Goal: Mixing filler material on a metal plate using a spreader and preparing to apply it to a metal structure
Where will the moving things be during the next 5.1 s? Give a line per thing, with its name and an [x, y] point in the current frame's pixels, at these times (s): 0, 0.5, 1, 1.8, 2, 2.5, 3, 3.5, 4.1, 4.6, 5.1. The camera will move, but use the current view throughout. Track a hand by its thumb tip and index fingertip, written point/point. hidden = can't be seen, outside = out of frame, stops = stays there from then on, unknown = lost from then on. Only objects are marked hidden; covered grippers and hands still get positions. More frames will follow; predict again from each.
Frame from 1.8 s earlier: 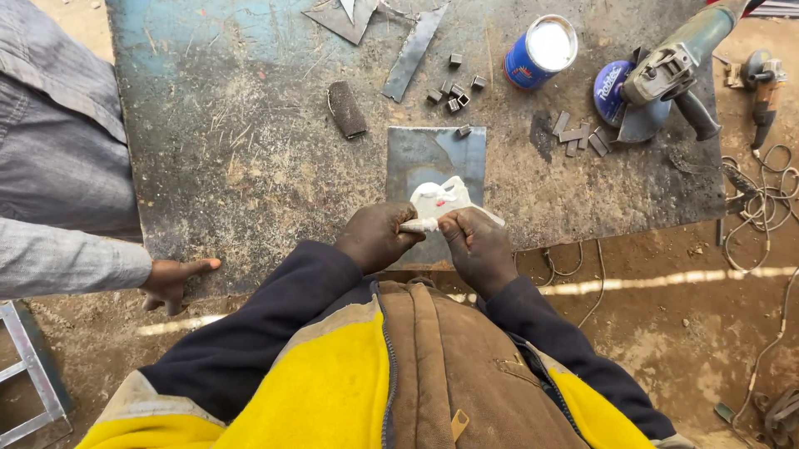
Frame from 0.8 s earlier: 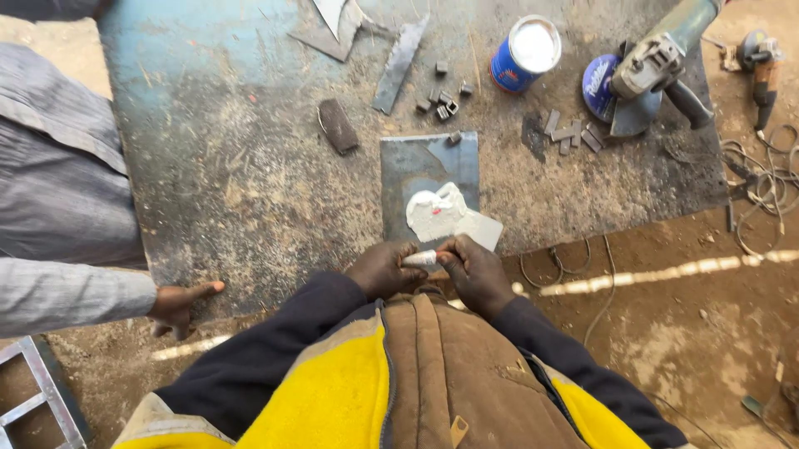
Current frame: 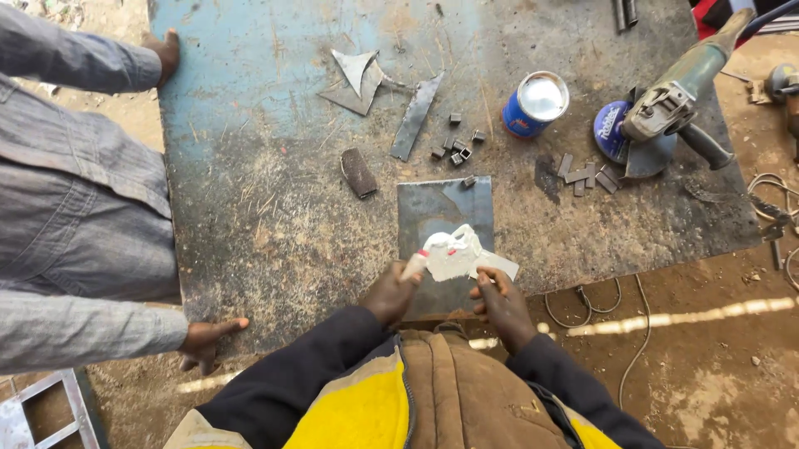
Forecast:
small hardener tube with red cap: [415, 264] [384, 156] stops
rectangular metal mixing plate: [446, 247] [446, 247] [458, 243] stops
white flat spreader: [497, 267] [497, 267] [511, 266] [507, 262] [514, 261] [493, 249] [458, 238] [484, 273] [451, 238] [495, 276] [439, 232]
left hand: [421, 277]/[413, 274] [405, 267]/[396, 273] [429, 300]/[406, 299] [440, 304]/[417, 317] [437, 300]/[426, 317] [436, 283]/[420, 283] [428, 279]/[417, 280] [431, 281]/[422, 281] [428, 287]/[420, 284] stops
right hand: [484, 273]/[479, 272] [504, 284]/[527, 253] [513, 274]/[518, 263] [514, 266]/[518, 263] [517, 265]/[519, 262] [487, 253]/[492, 246] [463, 257]/[455, 249] [497, 276]/[502, 273] [479, 233]/[467, 229] [514, 282]/[519, 284] [450, 234]/[443, 224]

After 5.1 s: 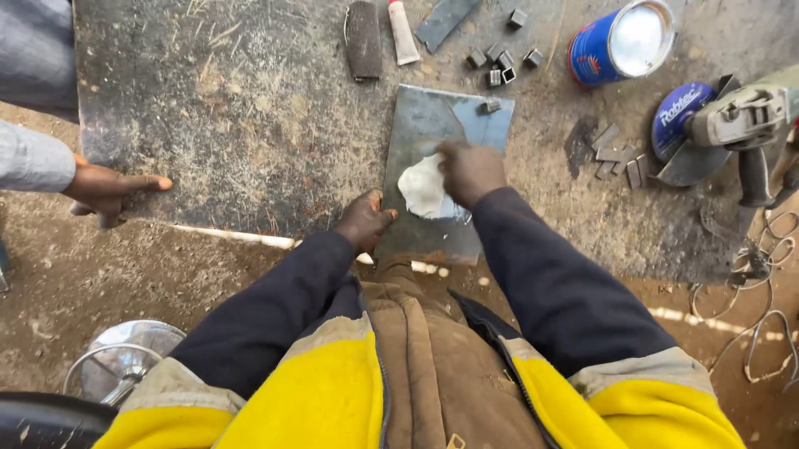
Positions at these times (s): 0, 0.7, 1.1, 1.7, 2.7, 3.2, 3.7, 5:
white flat spreader: [433, 163] [438, 226] [420, 228] [439, 191] [450, 165] [439, 183] [444, 248] [459, 249]
left hand: [394, 215]/[393, 209] [391, 210]/[383, 202] [394, 223]/[399, 214] [386, 223]/[397, 211] [399, 215]/[396, 206] [396, 215]/[392, 208] [391, 217]/[396, 205] [378, 219]/[382, 200]
right hand: [443, 167]/[439, 152] [456, 242]/[443, 230] [424, 231]/[425, 230] [430, 221]/[422, 207] [462, 160]/[455, 150] [440, 211]/[439, 212] [454, 252]/[453, 256] [471, 251]/[475, 250]

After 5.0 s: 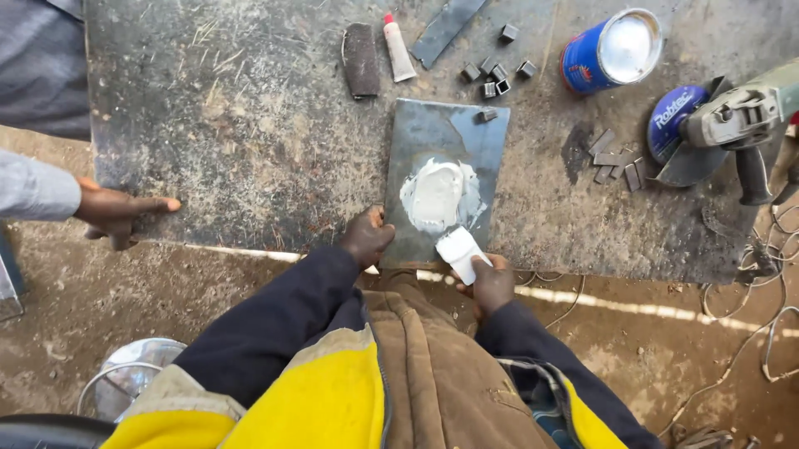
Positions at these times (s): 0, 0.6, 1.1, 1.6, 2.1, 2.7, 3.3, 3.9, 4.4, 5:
white flat spreader: [462, 254] [425, 163] [443, 164] [474, 254] [472, 153] [443, 199] [446, 240] [466, 145] [464, 164] [489, 172]
left hand: [381, 228]/[384, 209] [386, 228]/[389, 219] [394, 228]/[391, 224] [381, 228]/[383, 221] [391, 230]/[394, 221] stops
right hand: [474, 256]/[478, 255] [434, 148]/[423, 140] [451, 181]/[448, 179] [484, 262]/[491, 254] [483, 157]/[487, 141] [461, 184]/[451, 190] [464, 257]/[459, 256] [476, 134]/[470, 126] [485, 162]/[478, 160] [506, 173]/[508, 161]

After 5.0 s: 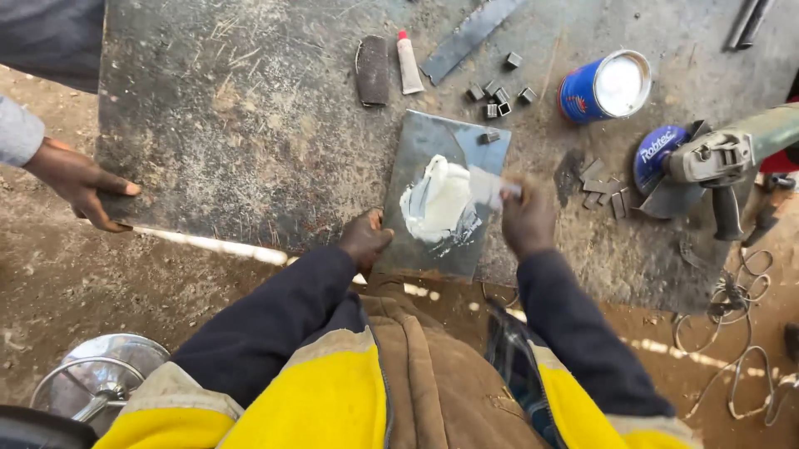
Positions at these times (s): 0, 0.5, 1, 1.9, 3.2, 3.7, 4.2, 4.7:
white flat spreader: [489, 188] [435, 201] [434, 251] [459, 203] [452, 213] [425, 233] [477, 219] [422, 192]
right hand: [505, 191]/[508, 179] [440, 194]/[431, 190] [435, 269]/[430, 266] [465, 209]/[460, 195] [461, 214]/[466, 209] [425, 268]/[416, 250] [492, 222]/[498, 218] [429, 177]/[426, 176]

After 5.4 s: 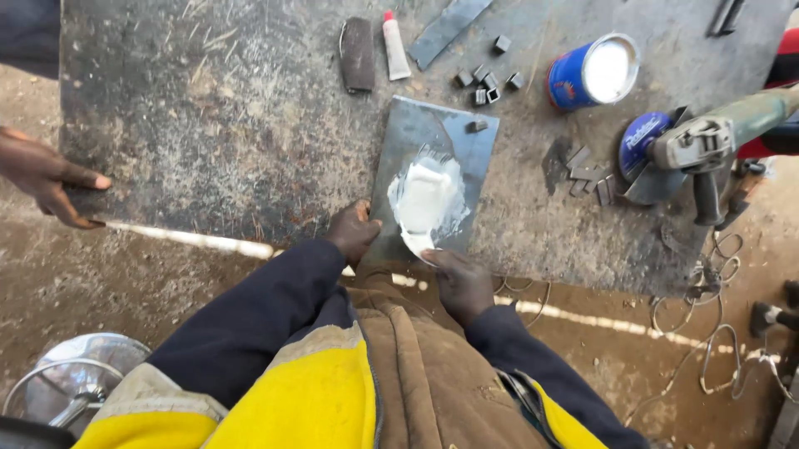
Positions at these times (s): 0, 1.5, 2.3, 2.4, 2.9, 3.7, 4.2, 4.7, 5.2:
rectangular metal mixing plate: [429, 187] [433, 189] [430, 182] [430, 184] [424, 190] [648, 326] [446, 377] [449, 344] [544, 257]
white flat spreader: [419, 244] [459, 211] [432, 182] [431, 190] [454, 256] [673, 383] [475, 442] [478, 370] [583, 295]
left hand: [376, 220]/[373, 208] [377, 225]/[376, 220] [378, 230]/[376, 224] [375, 226]/[373, 221] [381, 224]/[380, 215] [597, 345]/[594, 332] [413, 379]/[413, 372] [407, 344]/[424, 328] [499, 263]/[507, 253]
right hand: [434, 266]/[421, 259] [482, 207]/[474, 209] [446, 170]/[443, 175] [438, 213]/[428, 213] [470, 256]/[468, 259] [675, 399]/[681, 403] outside [474, 393]/[481, 381] [580, 325]/[580, 309]

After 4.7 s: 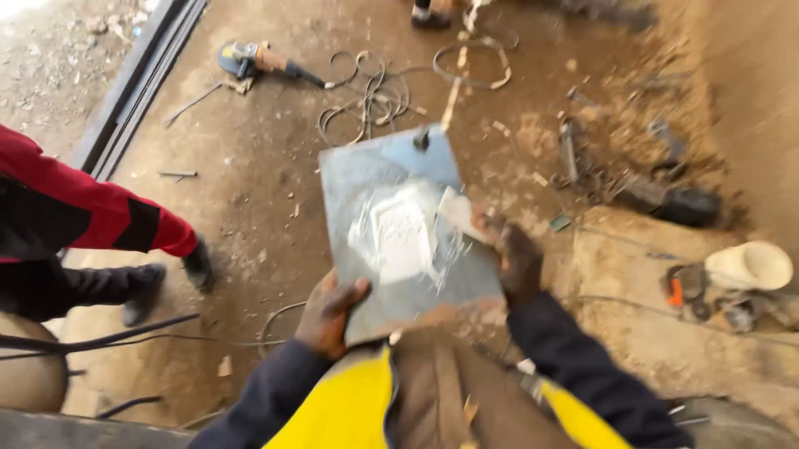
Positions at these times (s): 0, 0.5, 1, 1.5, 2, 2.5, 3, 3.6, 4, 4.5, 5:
rectangular metal mixing plate: [408, 233] [373, 66] outside outside outside outside outside outside outside outside outside
white flat spreader: [464, 216] [440, 47] outside outside outside outside outside outside outside outside outside
left hand: [365, 284]/[375, 261] [342, 111]/[348, 107] [305, 4]/outside outside outside outside outside outside outside outside outside
right hand: [491, 238]/[481, 221] [475, 71]/[452, 55] outside outside outside outside outside outside outside outside outside

